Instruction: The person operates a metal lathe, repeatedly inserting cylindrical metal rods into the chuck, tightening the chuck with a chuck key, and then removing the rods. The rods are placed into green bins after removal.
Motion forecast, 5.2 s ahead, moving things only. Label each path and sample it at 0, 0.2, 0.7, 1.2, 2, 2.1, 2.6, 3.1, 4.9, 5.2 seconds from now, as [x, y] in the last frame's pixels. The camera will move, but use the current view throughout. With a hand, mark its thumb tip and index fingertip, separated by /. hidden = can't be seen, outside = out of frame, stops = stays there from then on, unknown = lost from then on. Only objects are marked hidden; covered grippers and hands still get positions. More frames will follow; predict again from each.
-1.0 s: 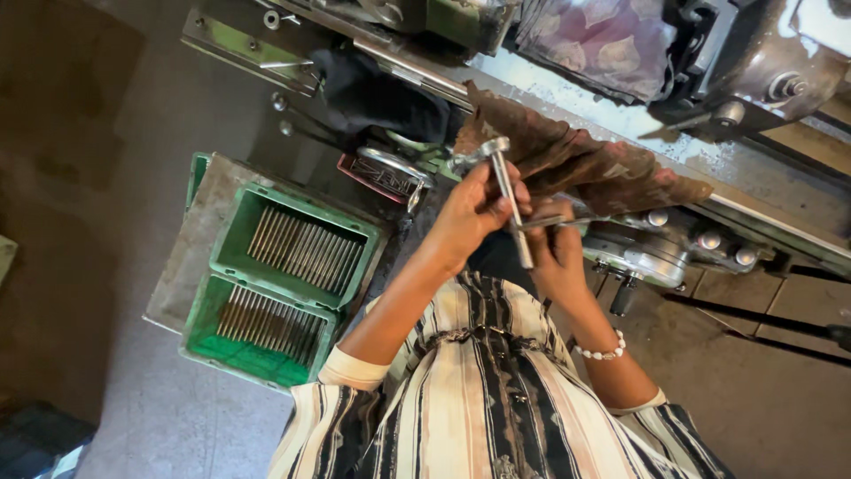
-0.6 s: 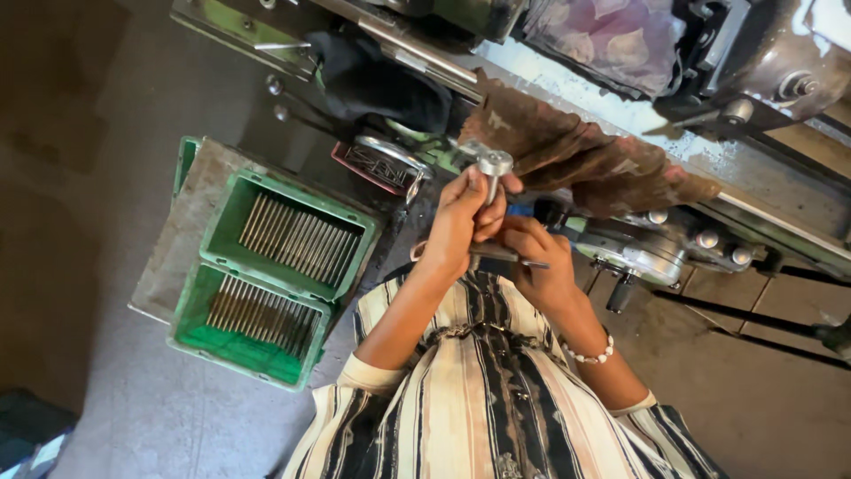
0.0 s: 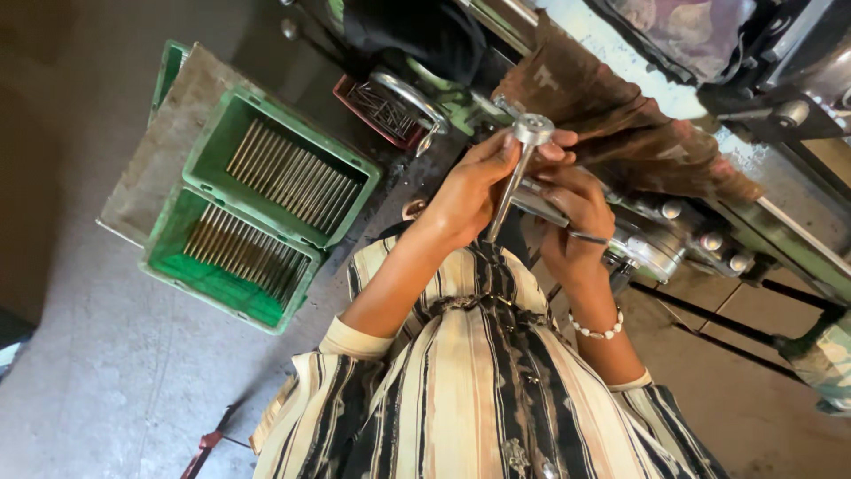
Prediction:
metal rod with round head: [513, 180] [522, 187] [502, 183] [302, 207] [375, 189] [400, 184] [413, 192] [367, 193] hidden hidden
T-handle chuck key: [561, 221] [542, 221] [580, 230] outside [826, 207] stops
brown patterned rag: [614, 122] [614, 122] [614, 122] [614, 122] [614, 122] [614, 122] [614, 122] [614, 122] [682, 118] [611, 114]
left hand: [513, 134]/[551, 149] [531, 152]/[562, 144] [496, 157]/[512, 150] [321, 194]/[305, 203] [401, 175]/[386, 191] [425, 170]/[409, 180] [442, 182]/[415, 191] [379, 174]/[383, 179] unknown
right hand: [555, 202]/[555, 194] [544, 193]/[547, 189] [581, 208]/[580, 198] [833, 228]/[830, 232] [553, 208]/[544, 188] [498, 209]/[489, 201] [460, 171]/[457, 187] [388, 169]/[404, 182] [598, 131]/[593, 120] [585, 149]/[568, 138]

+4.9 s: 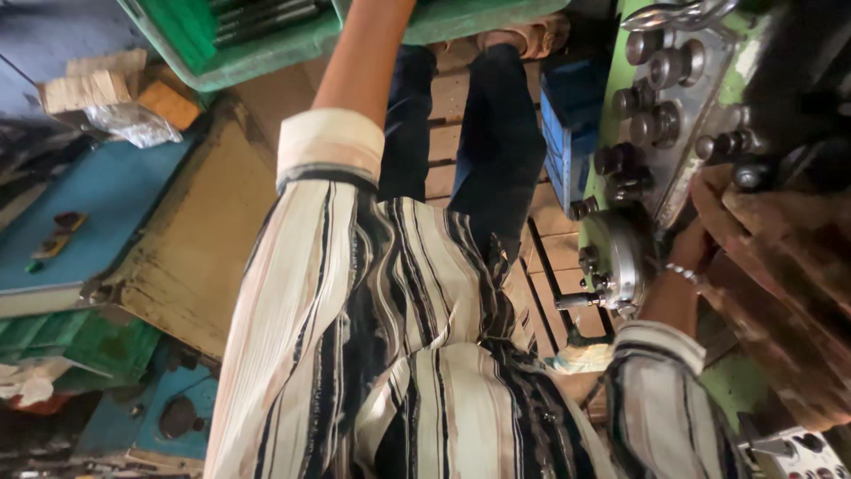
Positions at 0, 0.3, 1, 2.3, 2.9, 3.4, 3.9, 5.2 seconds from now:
brown patterned rag: [778, 293] [787, 276] outside [833, 402] [845, 365] outside outside outside
right hand: [736, 231]/[747, 218] [737, 289]/[741, 260] [784, 374]/[813, 344] [708, 304]/[754, 297] [749, 295]/[754, 265] [809, 377]/[850, 327] [840, 371]/outside [689, 220]/[742, 218]

